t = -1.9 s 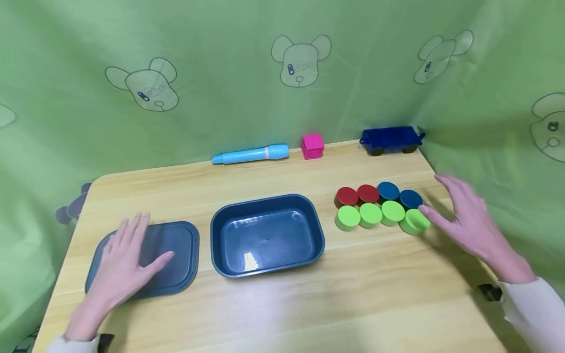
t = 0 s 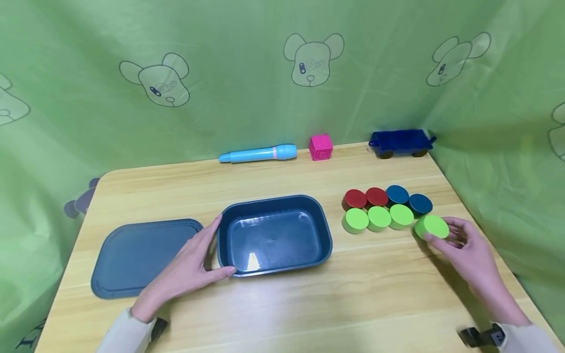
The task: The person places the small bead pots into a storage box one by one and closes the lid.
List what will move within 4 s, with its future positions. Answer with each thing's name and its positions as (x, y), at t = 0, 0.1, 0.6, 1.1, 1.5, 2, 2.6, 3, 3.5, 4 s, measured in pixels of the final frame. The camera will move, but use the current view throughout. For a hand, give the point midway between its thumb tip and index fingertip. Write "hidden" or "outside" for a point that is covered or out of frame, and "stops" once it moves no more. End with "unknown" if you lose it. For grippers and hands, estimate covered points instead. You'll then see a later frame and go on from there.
green bead pot: (433, 228) (434, 227) (407, 215) (354, 206) (310, 212) (268, 220) (247, 225) (238, 225) stops
right hand: (442, 227) (444, 225) (421, 213) (369, 204) (325, 210) (281, 218) (260, 222) (256, 221) (264, 219) (290, 212)

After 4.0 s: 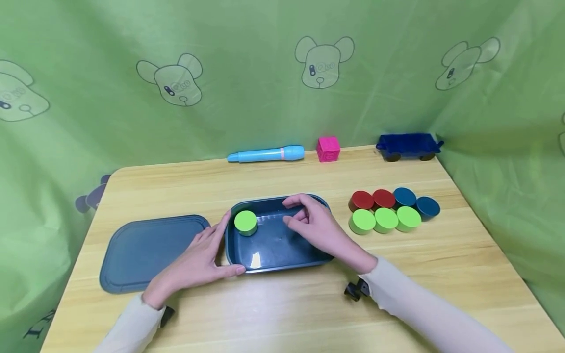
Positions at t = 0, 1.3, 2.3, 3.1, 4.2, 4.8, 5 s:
green bead pot: (407, 219) (407, 219) (407, 219) (409, 219) (417, 211) (375, 213) (358, 213)
right hand: (298, 211) (398, 196) (425, 213) (419, 216) (428, 211) (386, 212) (369, 212)

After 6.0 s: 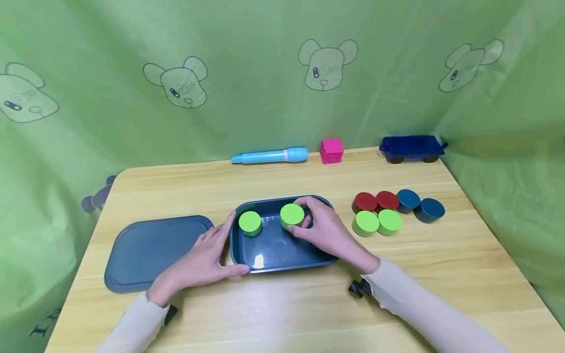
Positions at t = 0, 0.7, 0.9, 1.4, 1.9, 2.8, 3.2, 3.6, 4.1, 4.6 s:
green bead pot: (292, 217) (275, 221) stops
right hand: (305, 216) (290, 220) (290, 218) (293, 218) (310, 212) (368, 205) (394, 205) (402, 215) (401, 219) (406, 221)

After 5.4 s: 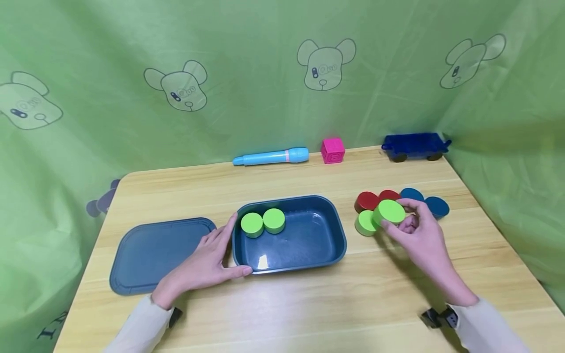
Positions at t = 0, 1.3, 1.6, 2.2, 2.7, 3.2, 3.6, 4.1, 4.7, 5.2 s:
green bead pot: (389, 215) (309, 211) (300, 213) (295, 218) stops
right hand: (401, 211) (322, 210) (313, 213) (311, 216) (312, 216) (332, 213) (352, 215) (377, 220) (381, 221) (383, 222)

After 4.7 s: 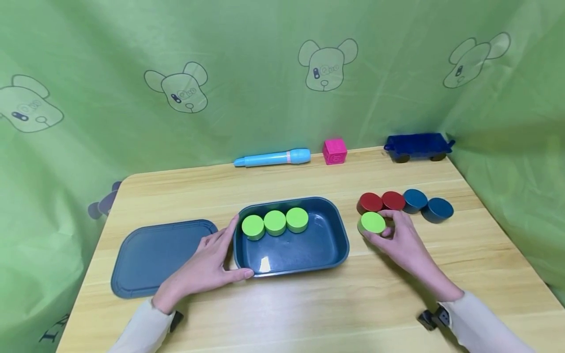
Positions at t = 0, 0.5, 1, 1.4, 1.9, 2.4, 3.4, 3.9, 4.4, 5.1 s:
green bead pot: (372, 225) (373, 225) (369, 220) (355, 215) (337, 210) (323, 215) (319, 218) stops
right hand: (384, 222) (386, 224) (382, 219) (369, 213) (350, 208) (335, 213) (336, 222) (336, 223) (338, 220) (373, 210)

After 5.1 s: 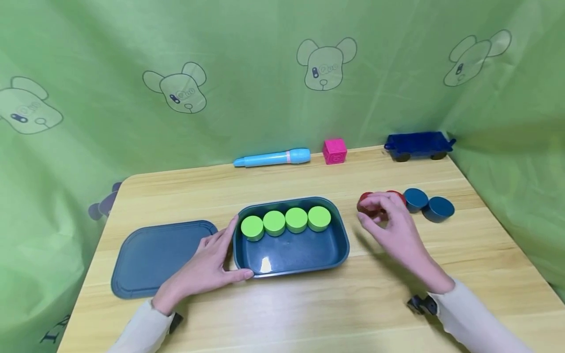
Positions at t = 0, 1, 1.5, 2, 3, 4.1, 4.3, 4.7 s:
dark blue bead pot: (439, 209) (439, 209) (440, 209) (441, 209) (413, 203) (312, 229) (294, 236) (269, 248)
right hand: (373, 210) (440, 199) (447, 203) (450, 208) (423, 202) (323, 228) (304, 235) (281, 246)

